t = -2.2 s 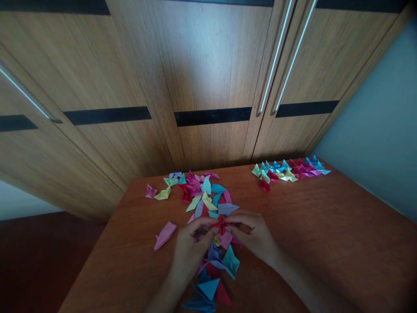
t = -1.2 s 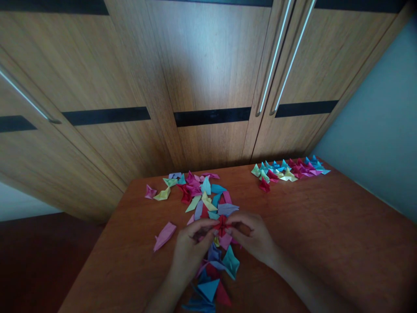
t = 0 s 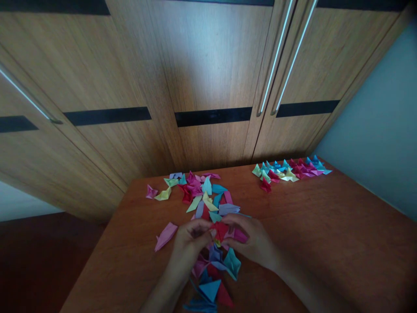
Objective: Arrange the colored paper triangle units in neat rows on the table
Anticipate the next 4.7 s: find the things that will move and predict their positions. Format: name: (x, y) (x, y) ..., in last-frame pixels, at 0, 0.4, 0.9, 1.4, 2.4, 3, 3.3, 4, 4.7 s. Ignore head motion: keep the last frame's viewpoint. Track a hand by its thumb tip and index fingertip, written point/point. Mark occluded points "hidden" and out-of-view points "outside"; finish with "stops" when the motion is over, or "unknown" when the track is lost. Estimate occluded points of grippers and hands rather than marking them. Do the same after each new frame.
red paper boat: (220, 230) (219, 228) (222, 228) (221, 227) (223, 222) (220, 219) (220, 223) (278, 186) (275, 185)
left hand: (217, 230)/(216, 232) (223, 234)/(222, 231) (221, 233)/(222, 240) (215, 231)/(221, 230) (211, 227)/(214, 219) (203, 221)/(205, 220) (209, 225)/(213, 223) (204, 222)/(209, 219) (203, 223)/(207, 218)
right hand: (223, 243)/(220, 225) (226, 231)/(224, 227) (225, 232)/(221, 230) (229, 232)/(223, 233) (236, 225)/(231, 225) (240, 219)/(236, 219) (235, 223)/(231, 223) (291, 194)/(292, 192) (284, 193)/(286, 192)

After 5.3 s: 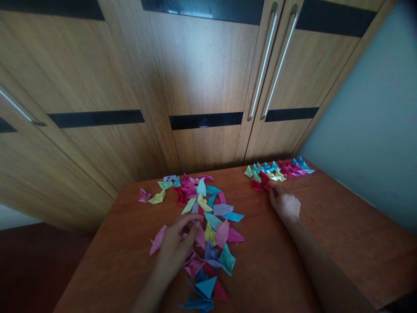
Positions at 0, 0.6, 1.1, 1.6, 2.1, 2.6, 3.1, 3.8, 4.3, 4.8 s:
pink paper boat: (194, 265) (194, 265) (194, 265) (193, 261) (203, 219) (224, 212) (274, 181) (275, 184) stops
pink paper boat: hidden (186, 255) (186, 255) (186, 255) (186, 255) (186, 255) (186, 255) (186, 255) (187, 249) (204, 207)
left hand: (198, 224)/(203, 219) (187, 219)/(191, 213) (176, 256)/(177, 249) (178, 254)/(187, 246) (192, 223)/(197, 219) (214, 212)/(220, 208) (189, 231)/(195, 227) (169, 246)/(180, 236) (175, 250)/(178, 251) (191, 210)/(193, 210)
right hand: (273, 191)/(272, 187) (274, 190)/(274, 183) (234, 203)/(229, 200) (234, 208)/(227, 205) (229, 213)/(223, 210) (234, 213)/(229, 214) (280, 185)/(279, 184) (282, 190)/(283, 188) (286, 189)/(287, 187) (273, 186)/(272, 182)

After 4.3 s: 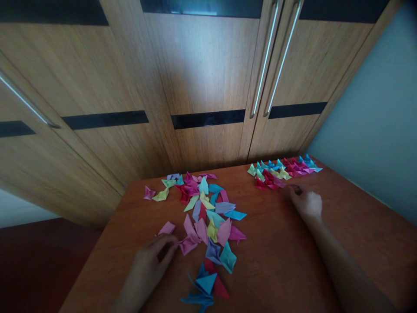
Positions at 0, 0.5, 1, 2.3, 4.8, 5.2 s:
pink paper boat: (188, 245) (204, 204) (247, 193) (288, 182) stops
left hand: (177, 245)/(180, 247) (192, 207)/(194, 207) (237, 191)/(241, 191) (187, 217)/(191, 212) (183, 216)/(184, 214) (182, 214)/(184, 213)
right hand: (290, 188)/(291, 185) (276, 185)/(275, 181) (257, 196)/(254, 189) (294, 186)/(298, 189) (296, 187)/(298, 183) (301, 189)/(299, 188)

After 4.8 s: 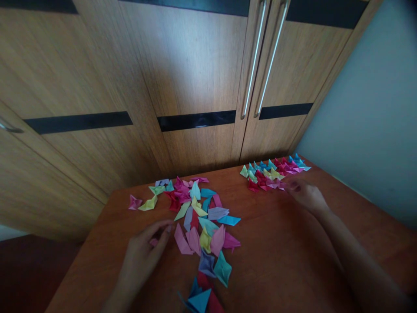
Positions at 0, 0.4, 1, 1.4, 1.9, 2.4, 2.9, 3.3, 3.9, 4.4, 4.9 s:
red paper boat: (174, 202) (174, 202) (174, 202) (174, 202) (174, 202) (173, 207) (201, 209) (219, 217) (223, 206) (293, 176) (288, 179)
left hand: (173, 228)/(173, 225) (172, 227)/(174, 224) (172, 228)/(174, 225) (156, 226)/(154, 214) (173, 218)/(170, 206) (172, 208)/(174, 205) (197, 213)/(205, 204) (212, 218)/(222, 210) (201, 216)/(205, 208) (170, 209)/(170, 204) (172, 211)/(173, 206)
right hand: (288, 187)/(289, 183) (292, 189)/(291, 188) (286, 185)/(285, 182) (276, 185)/(273, 180) (239, 204)/(233, 199) (239, 202)/(234, 199) (229, 211)/(224, 205) (229, 216)/(224, 215) (238, 209)/(232, 208) (300, 182)/(302, 180) (293, 185)/(297, 184)

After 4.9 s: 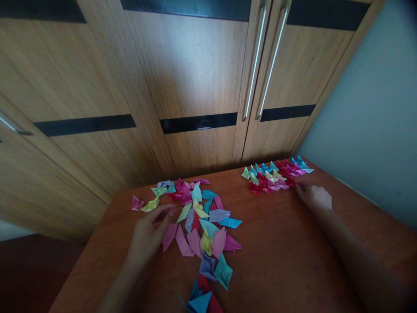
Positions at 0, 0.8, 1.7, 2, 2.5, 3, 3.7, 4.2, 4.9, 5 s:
red paper boat: (177, 197) (175, 198) (185, 197) (215, 208) (224, 222) (303, 174) (296, 178) stops
left hand: (173, 213)/(174, 208) (166, 197)/(171, 190) (175, 198)/(178, 193) (199, 211)/(206, 206) (209, 224)/(215, 219) (178, 231)/(182, 226) (176, 227)/(177, 226) stops
right hand: (295, 187)/(300, 186) (306, 184)/(307, 183) unknown

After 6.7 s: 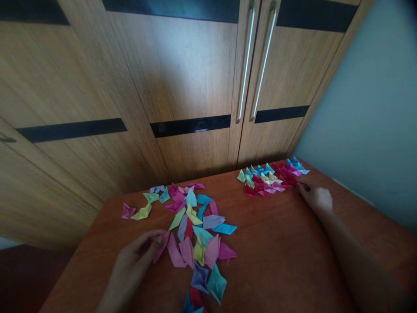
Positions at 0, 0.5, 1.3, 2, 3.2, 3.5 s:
magenta paper boat: (176, 206) (176, 206) (176, 212) (203, 239) (304, 182) (300, 179)
left hand: (165, 236)/(167, 235) (153, 236)/(156, 230) (173, 217)/(178, 212) (194, 244)/(199, 243) (176, 233)/(179, 228) (174, 232)/(176, 226)
right hand: (298, 185)/(300, 182) (300, 181)/(299, 178) (234, 206)/(230, 205) (215, 242)/(208, 239) (309, 186)/(313, 189) (304, 183)/(308, 183)

